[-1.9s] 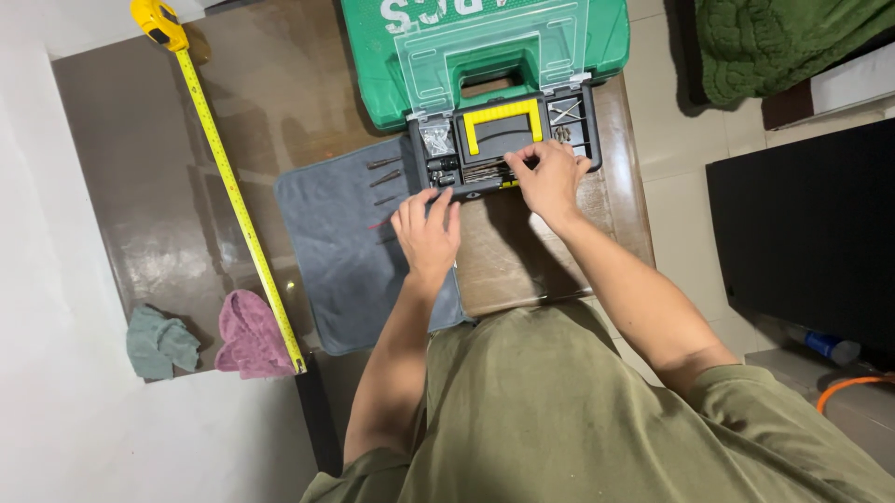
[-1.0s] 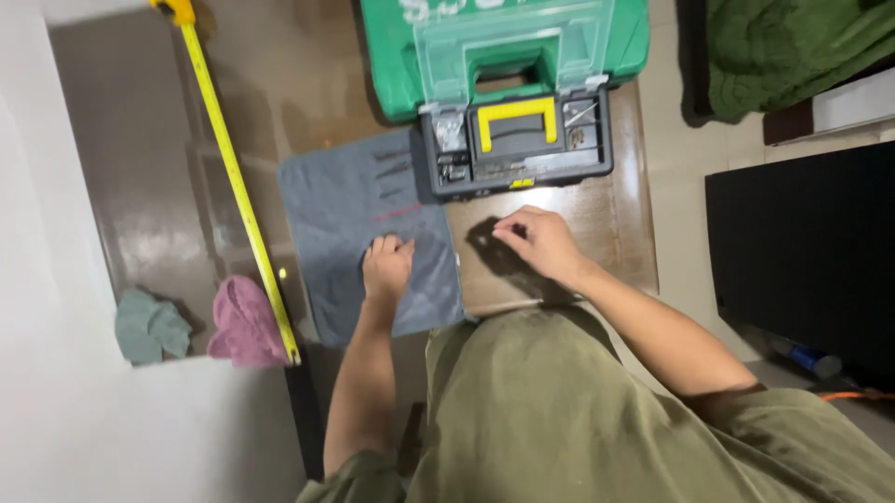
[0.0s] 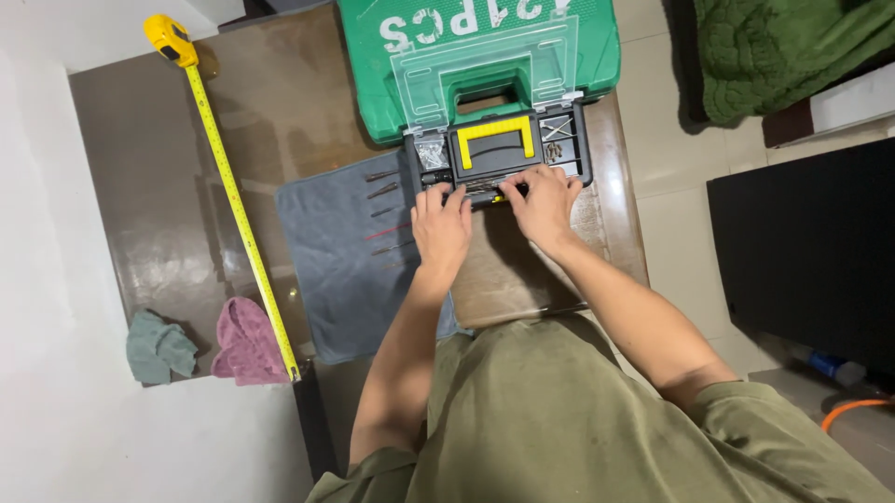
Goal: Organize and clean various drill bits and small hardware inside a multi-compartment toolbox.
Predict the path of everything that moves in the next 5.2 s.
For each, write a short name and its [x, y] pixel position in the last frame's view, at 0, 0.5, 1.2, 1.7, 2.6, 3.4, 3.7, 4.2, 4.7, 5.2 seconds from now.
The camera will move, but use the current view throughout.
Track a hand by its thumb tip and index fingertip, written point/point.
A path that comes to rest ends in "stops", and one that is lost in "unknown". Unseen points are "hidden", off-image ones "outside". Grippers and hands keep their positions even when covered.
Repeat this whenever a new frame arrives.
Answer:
long silver drill bit: [482, 183] [414, 280] [398, 293] [387, 301] stops
dark drill bit: hidden hidden hidden hidden [486, 198] [408, 273] hidden hidden hidden hidden
thin steel drill bit: hidden hidden hidden hidden hidden hidden hidden [487, 190] [411, 271] [404, 268]
left hand: [468, 202]/[462, 188] [428, 273]/[430, 265] [439, 243]/[438, 229] [473, 211]/[469, 194] [474, 214]/[472, 200] [426, 270]/[424, 259] [464, 205]/[464, 191] [473, 202]/[470, 185] [405, 274]/[408, 264] [410, 265]/[407, 266]
right hand: [503, 188]/[511, 186] [462, 270]/[466, 262] [533, 201]/[536, 192] [513, 193]/[525, 185] [512, 204]/[518, 197] [481, 229]/[500, 235] [495, 200]/[508, 188] [502, 190]/[507, 192] [455, 264]/[455, 254] [501, 203]/[505, 188]

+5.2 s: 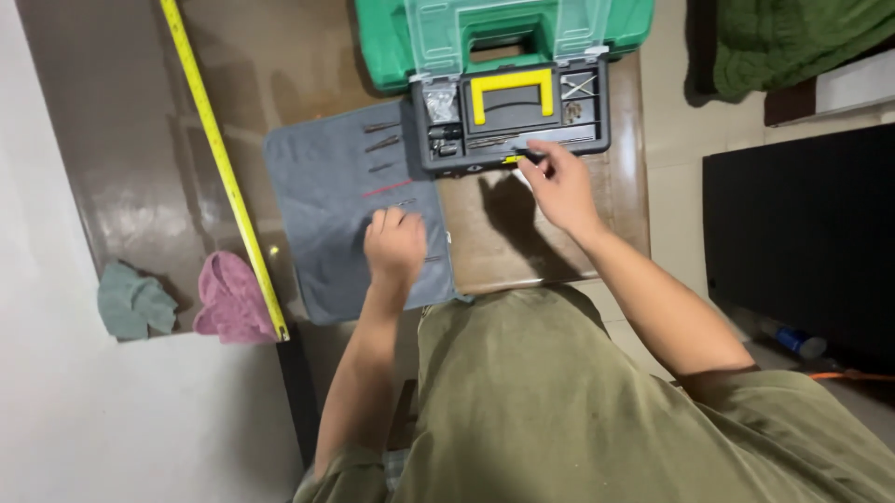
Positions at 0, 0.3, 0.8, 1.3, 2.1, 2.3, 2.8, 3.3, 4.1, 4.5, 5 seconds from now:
thin steel drill bit: [411, 229] hidden hidden hidden hidden hidden hidden hidden hidden [408, 253] hidden
thin silver drill bit: hidden hidden [503, 146] [413, 199] [417, 251] [423, 251] hidden hidden hidden [413, 258] hidden
slim gray drill bit: hidden hidden hidden hidden hidden hidden hidden [501, 143] [452, 197] [397, 207] hidden
left hand: [418, 226]/[414, 227] [490, 158]/[492, 146] [497, 155]/[495, 141] [419, 213]/[416, 208] [416, 254]/[412, 255] [420, 246]/[415, 245] [472, 172]/[471, 164] [490, 145]/[486, 138] [443, 210]/[448, 198] [396, 221]/[397, 215] [509, 187]/[505, 167]
right hand: [523, 164]/[528, 148] [510, 161]/[518, 149] [506, 145]/[516, 152] [495, 200]/[496, 192] [515, 171]/[517, 164] [538, 137]/[541, 133] [531, 139]/[532, 144] [510, 145]/[525, 128] [477, 195]/[479, 193] [460, 228]/[461, 215] [578, 160]/[584, 141]

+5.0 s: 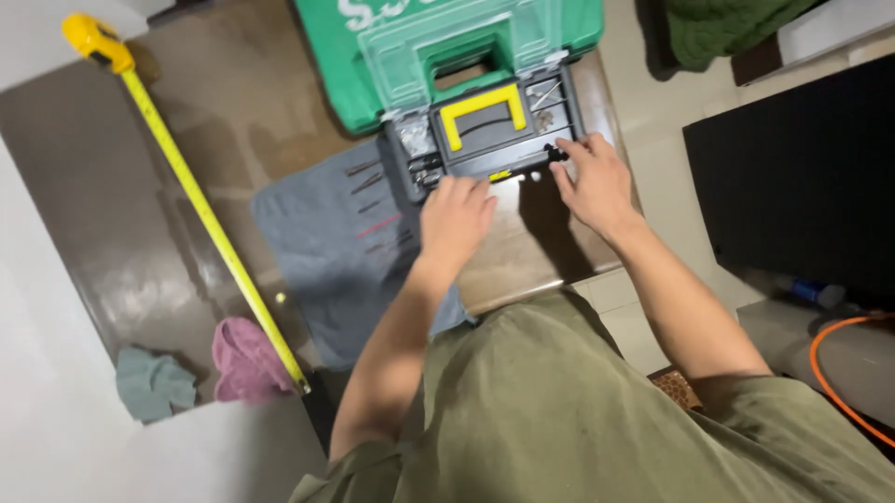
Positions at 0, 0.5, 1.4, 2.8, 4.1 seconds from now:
black twist drill bit: hidden hidden [495, 182] hidden [396, 242]
left hand: [495, 202]/[488, 183] [530, 156]/[525, 144] [491, 202]/[496, 186] [438, 171]/[436, 155] [364, 177]/[354, 158]
right hand: [558, 163]/[562, 143] [558, 154]/[547, 136] [532, 189]/[517, 182] [447, 169]/[451, 156] [447, 185]/[446, 172]

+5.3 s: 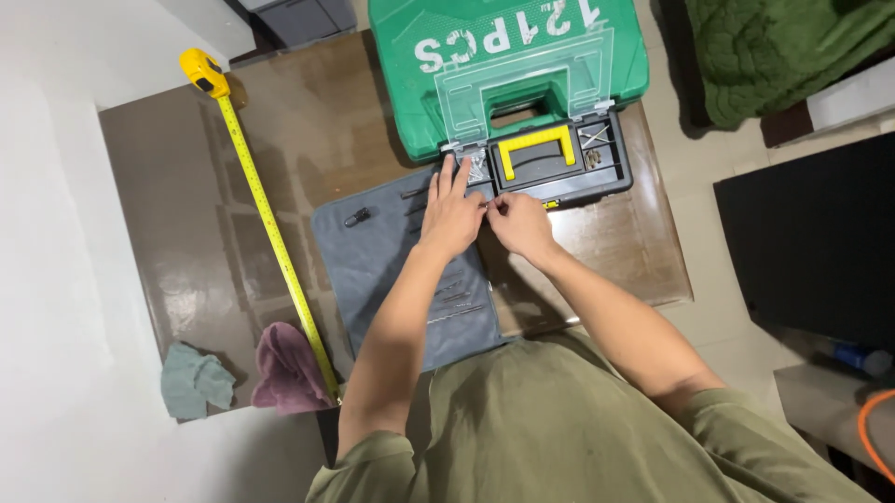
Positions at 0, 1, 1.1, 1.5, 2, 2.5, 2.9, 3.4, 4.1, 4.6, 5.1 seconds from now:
short silver socket: [485, 205] [364, 238] stops
small black fitting: hidden [479, 204] [479, 204] [482, 205] [486, 206] [478, 208] [436, 248] [410, 253] [382, 257] [364, 260] [364, 260]
left hand: [483, 212]/[478, 203] [421, 217]/[409, 218] [469, 213]/[462, 201] [486, 202]/[475, 189] [480, 207]/[473, 200] [470, 217]/[467, 203] [432, 255]/[429, 248] [417, 246]/[415, 242] [376, 256]/[369, 254] [471, 205]/[467, 203] [480, 220]/[476, 209]
right hand: [490, 208]/[494, 211] [500, 209]/[501, 196] [497, 208]/[497, 195] [498, 212]/[496, 197] [485, 210]/[498, 213] [483, 211]/[496, 213] [443, 243]/[446, 254] [441, 264]/[443, 268] [496, 237]/[498, 232] [485, 209]/[485, 204] [487, 215]/[489, 209]

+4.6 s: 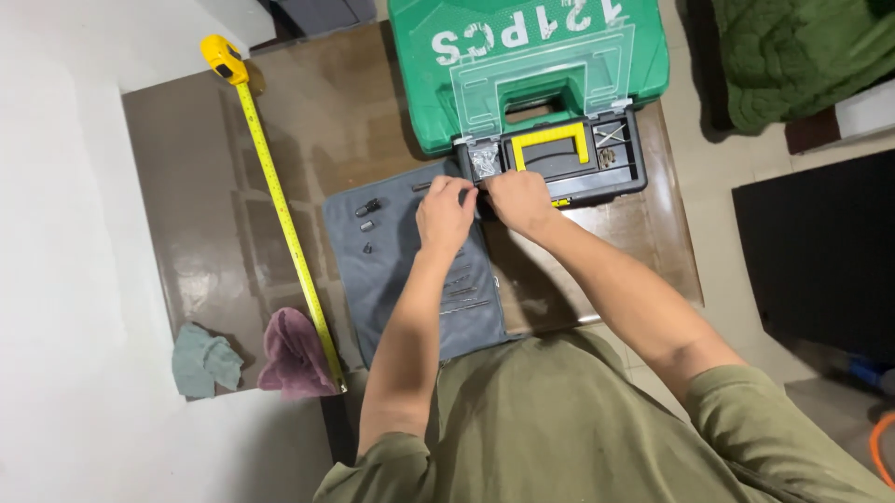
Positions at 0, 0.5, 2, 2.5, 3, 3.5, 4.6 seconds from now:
silver washer: [484, 193] [483, 193] [364, 253] stops
small clear bag of hardware: [485, 159] [485, 159] [469, 179] [377, 281] stops
silver bolt: hidden hidden hidden [473, 141] [490, 145] hidden [403, 219]
left hand: [473, 190]/[469, 187] [481, 206]/[478, 195] [465, 180]/[463, 172] [374, 279]/[368, 277] [481, 148]/[478, 137] [488, 147]/[483, 145] [404, 226]/[398, 217]
right hand: [488, 195]/[488, 190] [489, 201]/[492, 196] [478, 176]/[485, 170] [550, 205]/[551, 198] [505, 158]/[502, 142] [507, 159]/[502, 144] [496, 154]/[501, 152]

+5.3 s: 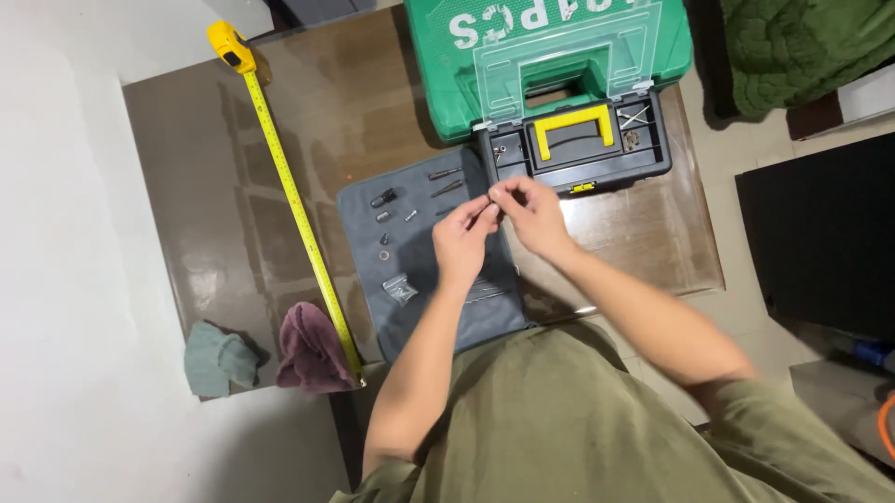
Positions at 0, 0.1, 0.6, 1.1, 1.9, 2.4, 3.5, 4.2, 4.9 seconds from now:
short silver bolt: [492, 201] [489, 206] [408, 237] [424, 237] stops
small silver nut: [499, 151] [499, 151] [511, 151] [523, 150] [460, 213] [427, 247] stops
small dark screw: hidden hidden hidden hidden [515, 159] [516, 152] [428, 259] stops
left hand: [494, 209]/[490, 195] [489, 214]/[487, 203] [421, 242]/[414, 234] [521, 168]/[518, 151] [424, 249]/[415, 245] [515, 155]/[510, 149] [429, 254]/[425, 250] [458, 216]/[448, 215] [503, 216]/[501, 209]
right hand: [492, 199]/[493, 197] [493, 203]/[489, 202] [523, 157]/[522, 149] [523, 154]/[528, 151] [535, 157]/[536, 146] [517, 162]/[520, 157] [542, 159]/[539, 146] [521, 159]/[527, 157] [505, 170]/[513, 154]

